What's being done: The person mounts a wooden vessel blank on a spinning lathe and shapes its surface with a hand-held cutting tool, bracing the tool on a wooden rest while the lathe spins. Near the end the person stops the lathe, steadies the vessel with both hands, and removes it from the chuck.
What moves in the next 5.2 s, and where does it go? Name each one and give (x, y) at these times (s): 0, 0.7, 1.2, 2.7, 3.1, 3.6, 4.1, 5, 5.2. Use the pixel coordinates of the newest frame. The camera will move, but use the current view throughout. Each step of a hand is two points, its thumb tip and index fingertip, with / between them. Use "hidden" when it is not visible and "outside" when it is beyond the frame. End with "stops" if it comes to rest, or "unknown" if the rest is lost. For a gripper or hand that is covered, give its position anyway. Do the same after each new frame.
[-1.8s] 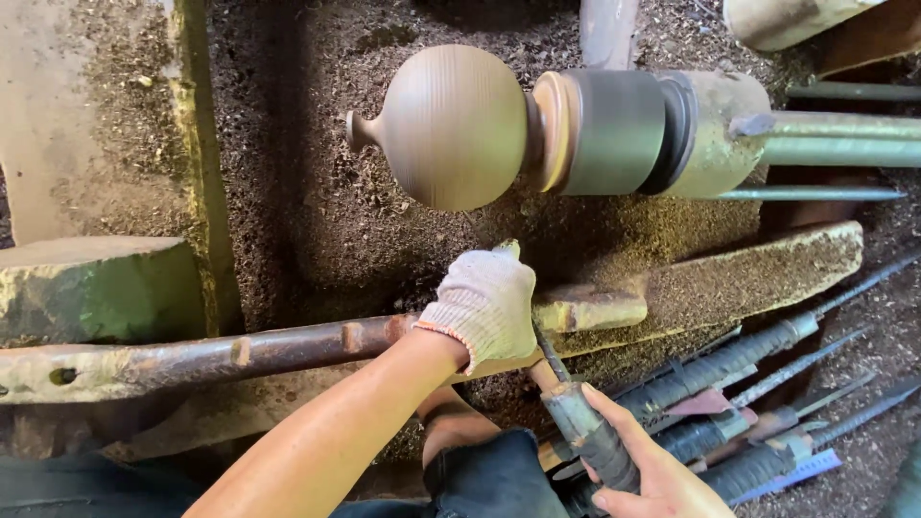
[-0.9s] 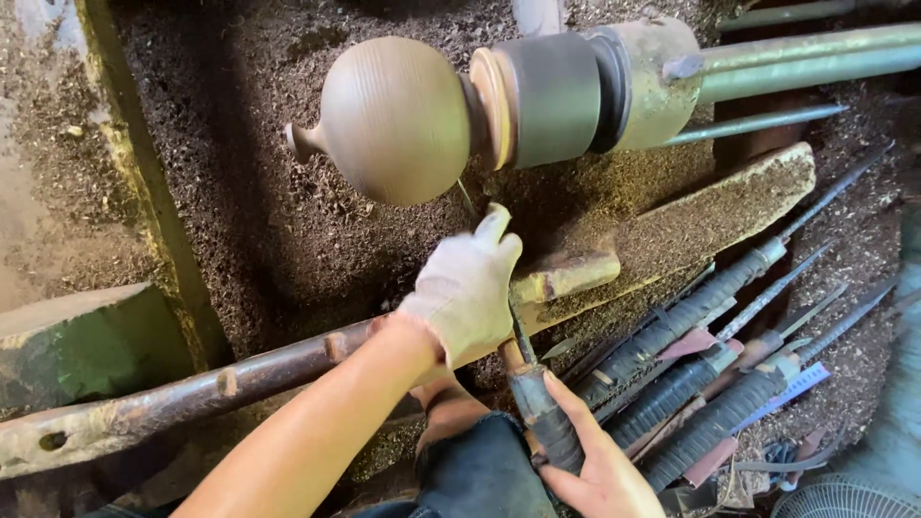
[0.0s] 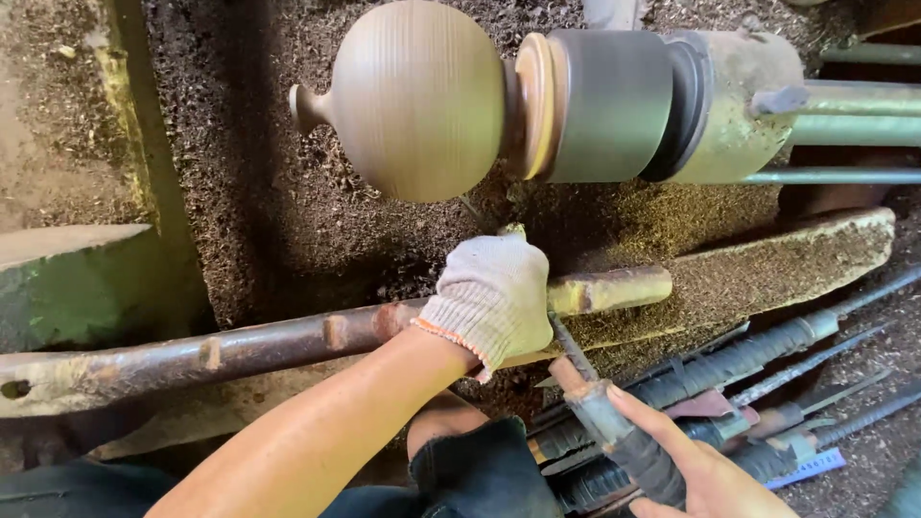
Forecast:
long turning chisel with wrapped handle: (590, 396) (565, 400) (568, 401) (526, 460) (498, 465) (478, 429) (496, 426) (510, 427) (506, 430)
notched wooden tool rest bar with holes: (309, 338) (309, 338) (309, 338) (309, 338) (278, 332) (294, 343) stops
left hand: (527, 316)/(514, 298) (531, 324)/(517, 291) (531, 325)/(518, 289) (399, 216)/(397, 103) (410, 350)/(403, 292) (468, 331)/(482, 297) (476, 321)/(481, 294) (477, 333)/(472, 303) (480, 331)/(478, 309)
right hand: (634, 501)/(613, 392) (584, 501)/(582, 400) (588, 503)/(587, 399) outside/(540, 476) outside/(513, 472) outside/(497, 418) outside/(522, 414) outside/(534, 421) outside/(533, 427)

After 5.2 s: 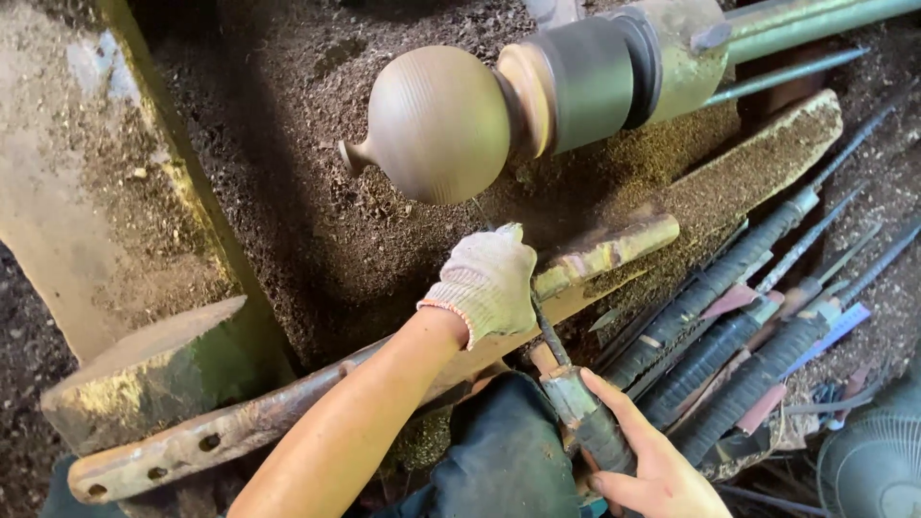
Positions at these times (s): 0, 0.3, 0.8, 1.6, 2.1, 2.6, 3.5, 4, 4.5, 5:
long turning chisel with wrapped handle: (563, 380) (554, 383) (547, 375) (538, 380) (560, 377) (561, 379) (639, 405) (665, 414) outside (490, 486)
notched wooden tool rest bar with holes: (371, 358) (371, 358) (371, 358) (371, 358) (371, 358) (371, 358) (371, 358) (371, 358) (371, 358) (350, 370)
left hand: (518, 304)/(510, 287) (517, 305)/(513, 282) (513, 304)/(512, 277) (510, 304)/(512, 278) (510, 303)/(503, 288) (509, 313)/(501, 292) (368, 173)/(340, 102) (391, 186)/(375, 123) (392, 291)/(365, 152) (289, 427)/(352, 333)
right hand: (595, 488)/(582, 375) (577, 482)/(571, 371) (567, 472)/(570, 368) (549, 475)/(557, 373) (591, 485)/(579, 371) (600, 473)/(584, 372) unknown

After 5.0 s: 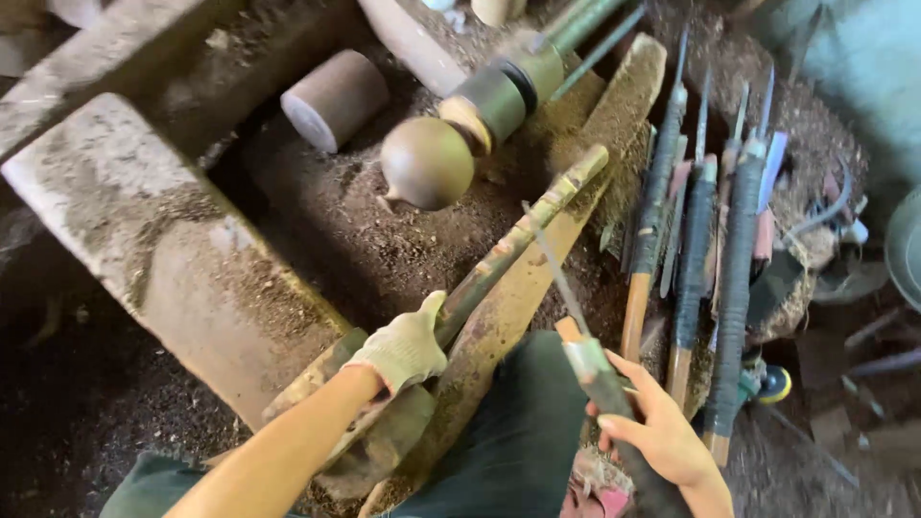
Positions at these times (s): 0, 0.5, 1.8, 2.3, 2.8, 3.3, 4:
long turning chisel with wrapped handle: (584, 350) (527, 393) (506, 338) (517, 334) (513, 336) (501, 344) (515, 332)
notched wooden tool rest bar with holes: (449, 314) (379, 321) (353, 331) stops
left hand: (432, 355)/(438, 293) (409, 319)/(433, 269) (466, 286)/(456, 269) (469, 285)/(459, 269) (468, 286)/(459, 267) (465, 293)/(459, 272) (470, 287)/(462, 269)
right hand: (604, 427)/(602, 356) (558, 442)/(546, 392) (527, 413)/(536, 344) (551, 404)/(545, 337) (544, 415)/(545, 344) (521, 430)/(535, 355) (549, 409)/(546, 339)

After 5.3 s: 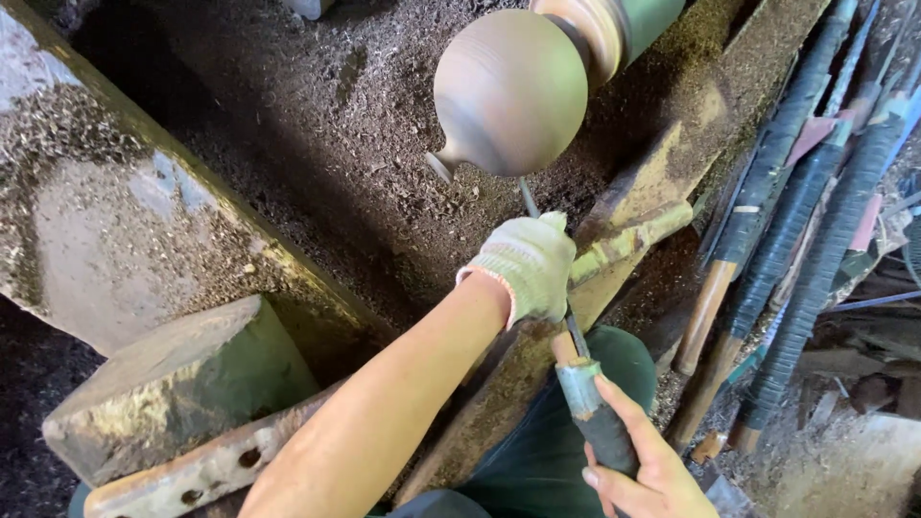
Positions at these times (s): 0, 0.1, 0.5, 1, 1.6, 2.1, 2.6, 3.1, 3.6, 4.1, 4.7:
right hand: (584, 481)/(593, 380) (586, 487)/(591, 384) (572, 483)/(581, 382) (597, 471)/(588, 373) (613, 451)/(592, 360) (617, 470)/(598, 370) (594, 490)/(591, 384) (595, 484)/(595, 380) (627, 459)/(608, 359) (630, 453)/(601, 349) (614, 472)/(604, 365)

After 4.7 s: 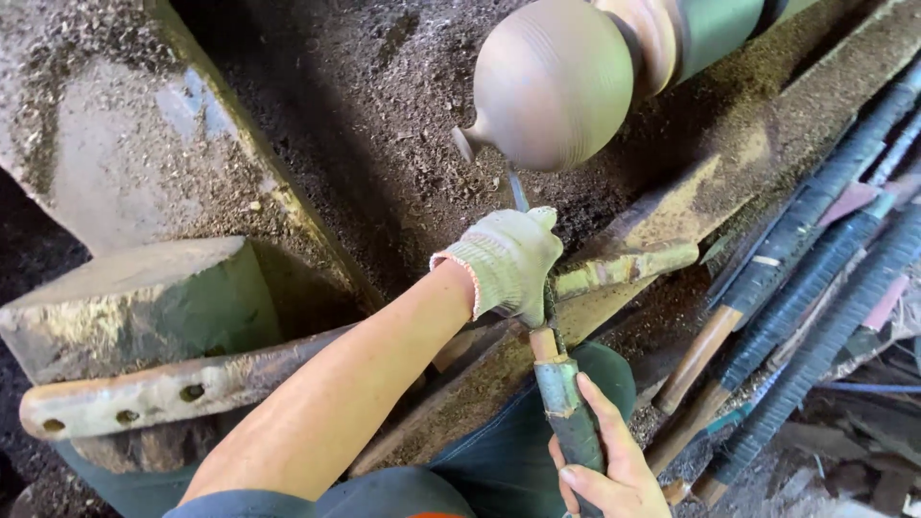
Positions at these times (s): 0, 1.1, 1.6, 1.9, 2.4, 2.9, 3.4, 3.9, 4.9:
long turning chisel with wrapped handle: (555, 368) (615, 398) (621, 367) (616, 366) (597, 374) (586, 373) (587, 372) (585, 372) (584, 435)
left hand: (531, 322)/(527, 272) (595, 268)/(590, 252) (575, 302)/(571, 273) (575, 304)/(571, 271) (567, 301)/(572, 270) (568, 298)/(577, 267) (568, 301)/(575, 265) (569, 296)/(577, 267) (506, 164)/(488, 128)
right hand: (566, 479)/(579, 375) (623, 508)/(628, 404) (651, 466)/(626, 372) (642, 471)/(622, 382) (600, 477)/(597, 400) (575, 475)/(585, 396) (580, 473)/(585, 397) (576, 472)/(583, 390) (608, 475)/(613, 441)

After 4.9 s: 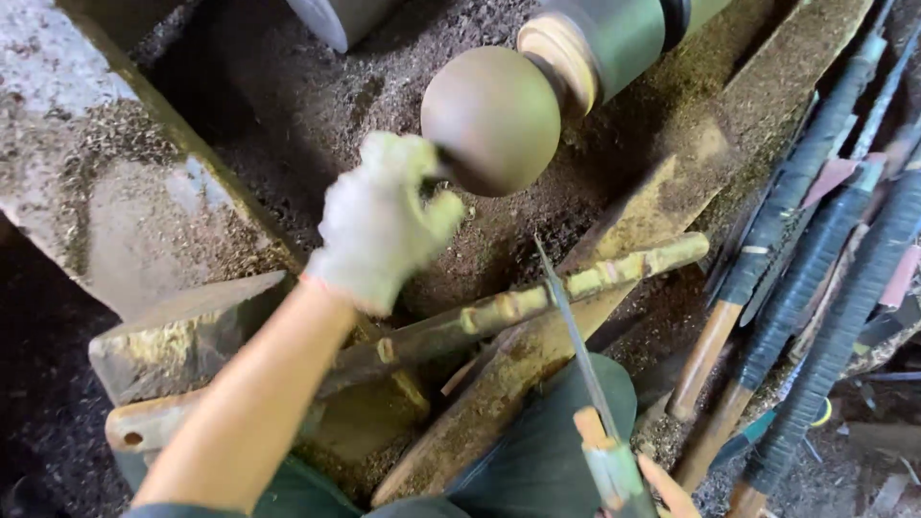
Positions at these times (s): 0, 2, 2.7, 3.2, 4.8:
long turning chisel with wrapped handle: (609, 453) (547, 436) (544, 429) (547, 429) (559, 429)
left hand: (448, 198)/(430, 169) (457, 319)/(475, 285) (464, 334)/(462, 287) (465, 330)/(461, 297) (466, 333)/(462, 302)
right hand: (638, 493)/(640, 456) outside/(603, 478) outside/(596, 467) outside/(600, 463) (607, 513)/(615, 470)

